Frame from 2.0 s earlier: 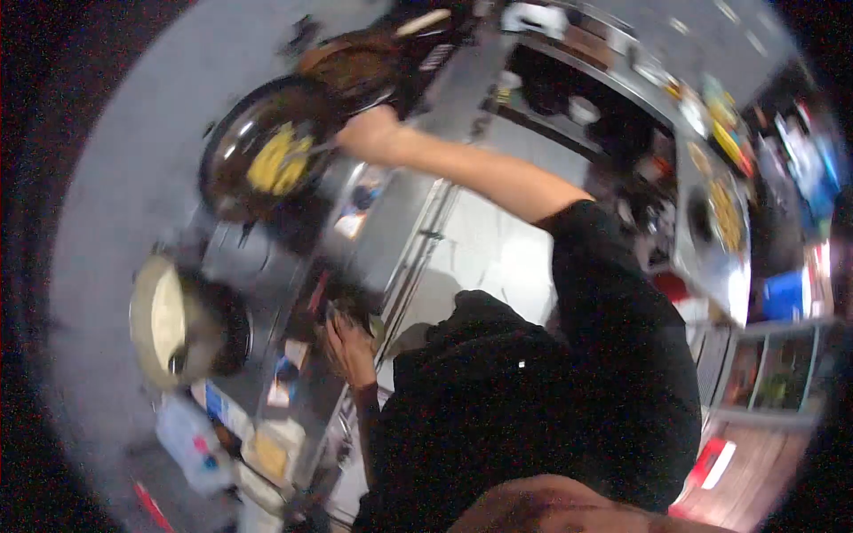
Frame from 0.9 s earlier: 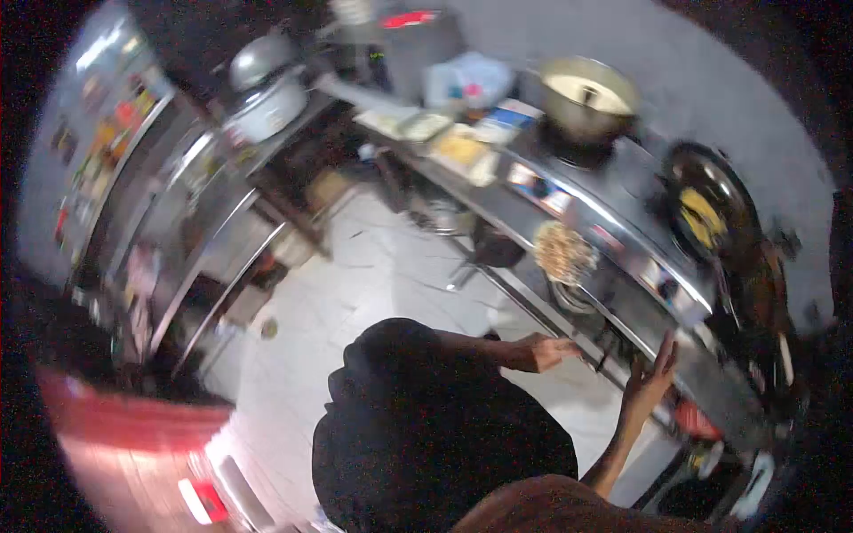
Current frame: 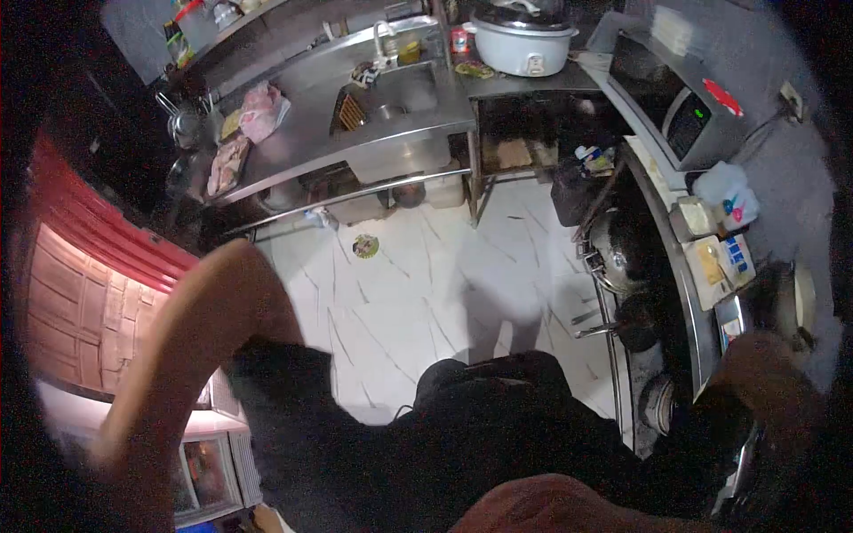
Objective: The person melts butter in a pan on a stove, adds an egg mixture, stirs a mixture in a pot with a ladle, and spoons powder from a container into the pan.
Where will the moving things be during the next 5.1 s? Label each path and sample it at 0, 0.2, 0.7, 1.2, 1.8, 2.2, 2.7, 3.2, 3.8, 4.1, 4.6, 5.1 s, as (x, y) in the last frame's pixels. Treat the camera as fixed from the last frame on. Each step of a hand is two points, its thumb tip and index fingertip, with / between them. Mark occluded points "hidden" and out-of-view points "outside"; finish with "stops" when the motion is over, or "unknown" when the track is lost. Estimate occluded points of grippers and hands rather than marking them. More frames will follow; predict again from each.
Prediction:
translucent plastic powder container: hidden hidden outside outside outside outside outside (491, 130) (655, 287) (700, 385) (707, 502) (748, 464)
round translucent plastic lid: hidden hidden hidden hidden hidden hidden outside (508, 165) (651, 316) (671, 470) (714, 458) hidden
black-handled spoon: hidden hidden hidden hidden hidden hidden hidden hidden hidden (580, 447) (580, 447) (750, 473)

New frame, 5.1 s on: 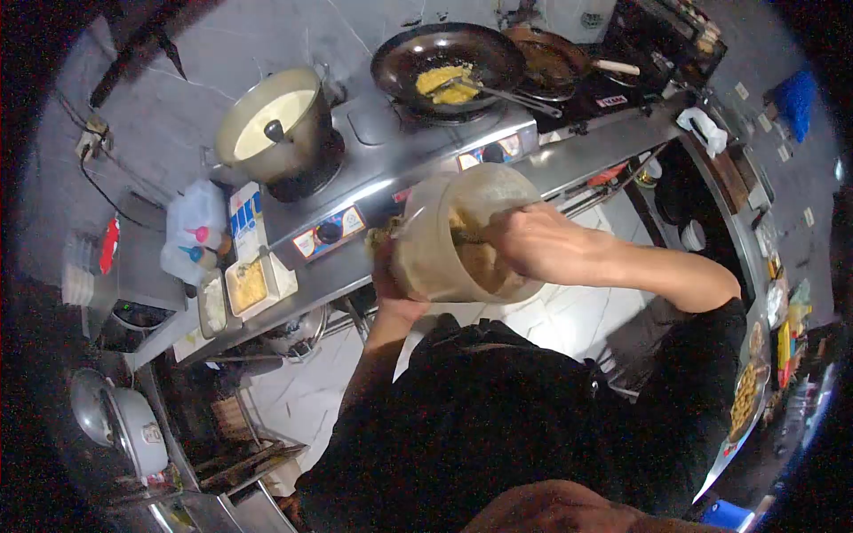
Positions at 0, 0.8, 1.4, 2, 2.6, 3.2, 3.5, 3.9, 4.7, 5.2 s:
translucent plastic powder container: (464, 237) (427, 96) (445, 97) (454, 82) (441, 87) (451, 70) (441, 64) (434, 79) (431, 75) (415, 86)
round translucent plastic lid: hidden hidden hidden (398, 99) (388, 109) (395, 85) (384, 81) (377, 100) (373, 95) (359, 113)
black-handled spoon: (480, 236) (471, 5) (459, 34) (483, 57) (492, 59) (474, 29) (459, 7) (475, 56) (445, 49) (431, 55)
left hand: (382, 242)/(416, 225) (367, 143)/(389, 127) (398, 145)/(400, 140) (400, 130)/(406, 119) (394, 132)/(393, 125) (398, 116)/(401, 107) (389, 106)/(390, 100) (385, 122)/(385, 116) (380, 122)/(382, 114) (370, 138)/(371, 130)
right hand: (516, 255)/(509, 246) (486, 3)/(481, 10) (474, 24)/(465, 30) (485, 52)/(479, 61) (499, 48)/(491, 46) (479, 62)/(464, 71) outside/(472, 10) (480, 49)/(477, 46) (458, 48)/(449, 60) (439, 49)/(438, 48)

